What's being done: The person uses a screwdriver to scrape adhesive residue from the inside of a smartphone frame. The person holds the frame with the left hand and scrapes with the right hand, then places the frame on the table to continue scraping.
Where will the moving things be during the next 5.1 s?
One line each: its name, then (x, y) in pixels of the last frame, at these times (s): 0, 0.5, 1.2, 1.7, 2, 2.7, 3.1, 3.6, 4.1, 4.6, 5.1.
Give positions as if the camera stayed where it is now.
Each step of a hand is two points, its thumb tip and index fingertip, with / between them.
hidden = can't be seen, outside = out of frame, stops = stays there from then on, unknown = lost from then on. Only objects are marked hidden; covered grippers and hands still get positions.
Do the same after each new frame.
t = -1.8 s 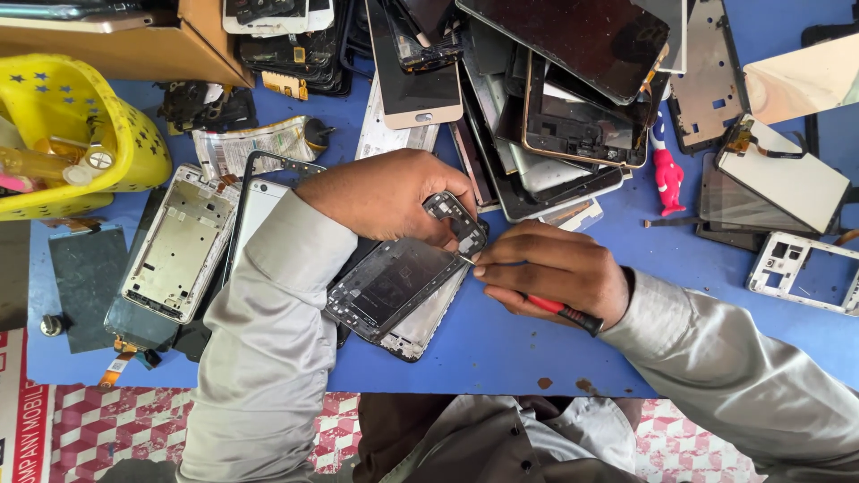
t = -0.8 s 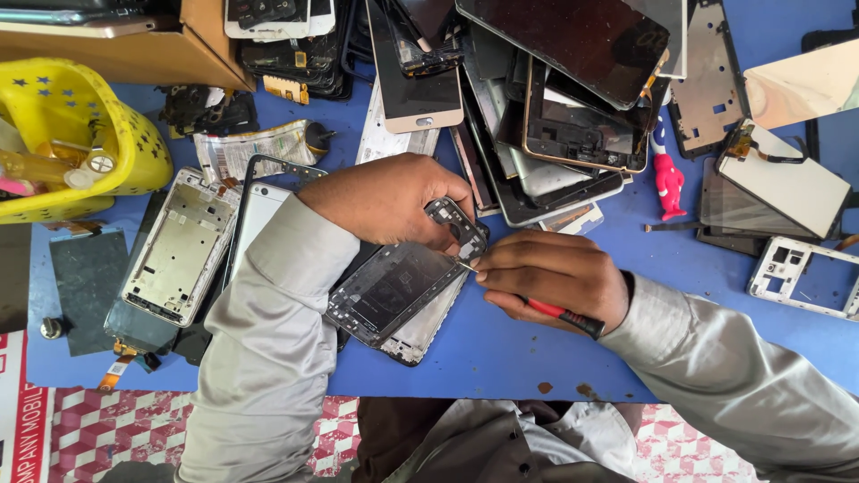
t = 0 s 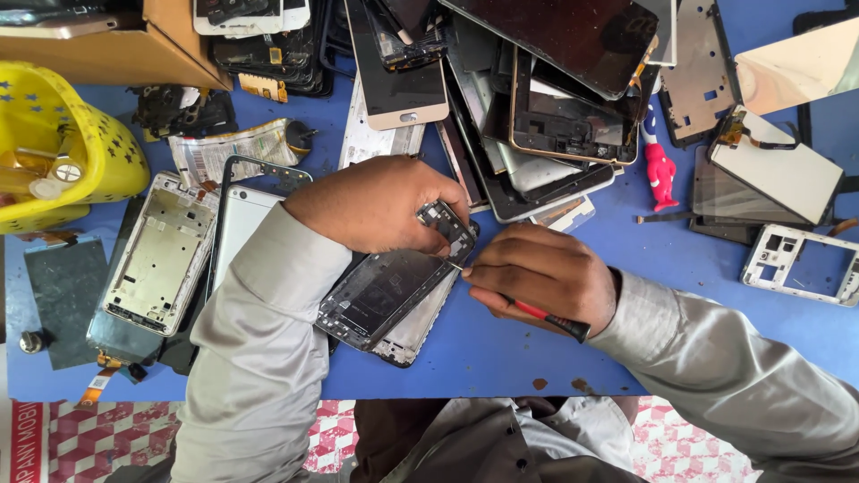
red and black screwdriver: (518, 305) (514, 312) (513, 319) (508, 320) (508, 319) (508, 318) (510, 319) (515, 319) (513, 323) (509, 323) (502, 325)

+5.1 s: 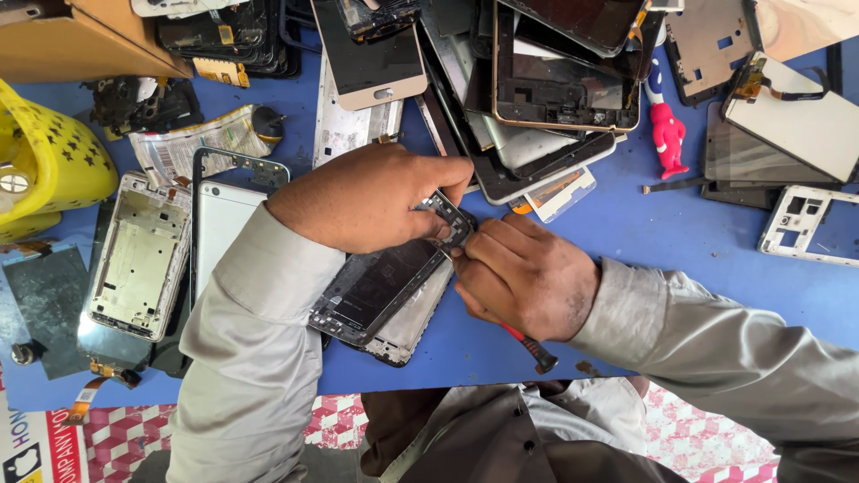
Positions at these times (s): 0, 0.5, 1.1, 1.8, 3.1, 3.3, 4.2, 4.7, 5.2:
red and black screwdriver: (498, 315) (509, 306) (506, 315) (505, 314) (522, 300) (520, 300) (510, 307) stops

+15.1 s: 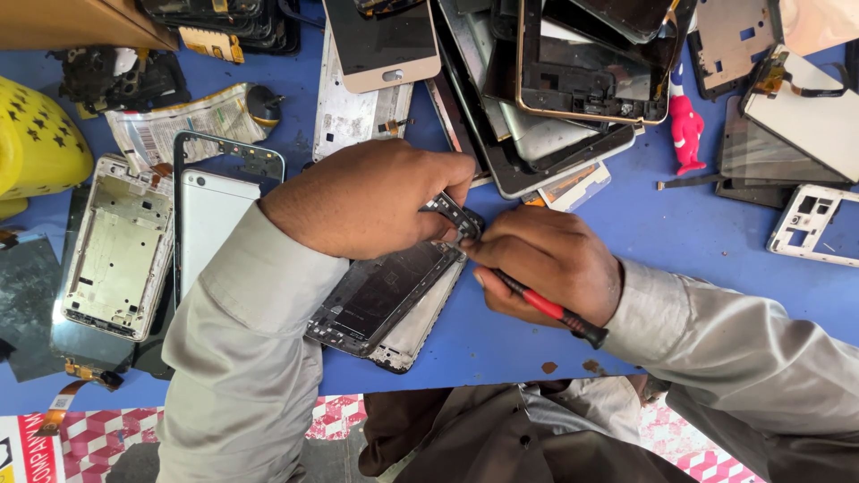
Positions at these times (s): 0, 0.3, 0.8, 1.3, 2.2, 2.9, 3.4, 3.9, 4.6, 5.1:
red and black screwdriver: (526, 294) (526, 300) (526, 298) (519, 308) (517, 308) (503, 311) (525, 300) (523, 300) (512, 309) (501, 314)
right hand: (483, 271)/(478, 255) (482, 277)/(480, 265) (482, 275)/(479, 260) (475, 279)/(478, 264) (476, 280)/(473, 265) (466, 278)/(463, 255) (478, 276)/(476, 259) (474, 274)/(468, 260) (469, 263)/(466, 258) (462, 264)/(465, 262)

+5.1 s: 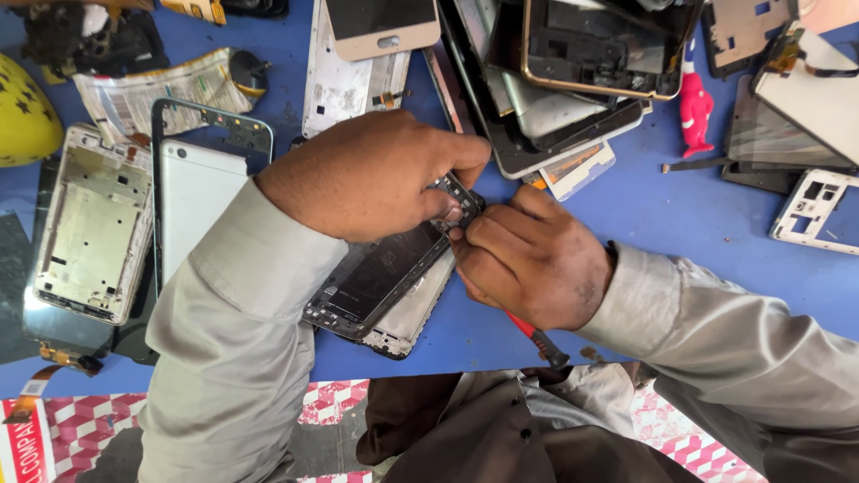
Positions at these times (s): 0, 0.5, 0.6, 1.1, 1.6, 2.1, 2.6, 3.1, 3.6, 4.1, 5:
black smartphone frame: (393, 256) (388, 260) (387, 258) (409, 260) (473, 258) (479, 243) (448, 230) (465, 241) (454, 241) (458, 242) (430, 260)
red and black screwdriver: (505, 307) (514, 311) (514, 308) (545, 314) (574, 308) (580, 300) (620, 322) (633, 290) (614, 262) (624, 250) (575, 281)
left hand: (452, 215)/(455, 182) (452, 224)/(451, 191) (451, 224)/(454, 193) (486, 212)/(487, 185) (561, 211)/(556, 198) (493, 153)/(551, 160) (458, 135)/(551, 119) (428, 164)/(502, 104) (448, 166)/(514, 90) (431, 160)/(519, 97) (426, 73)/(541, 165)
right hand: (464, 253)/(468, 251) (465, 258)/(462, 252) (463, 259)/(460, 252) (495, 258)/(496, 245) (517, 242)/(528, 235) (513, 232)/(524, 223) (585, 311)/(556, 216) (595, 241)/(570, 209) (567, 189)/(630, 144) (600, 190)/(798, 101) (509, 273)/(541, 244)

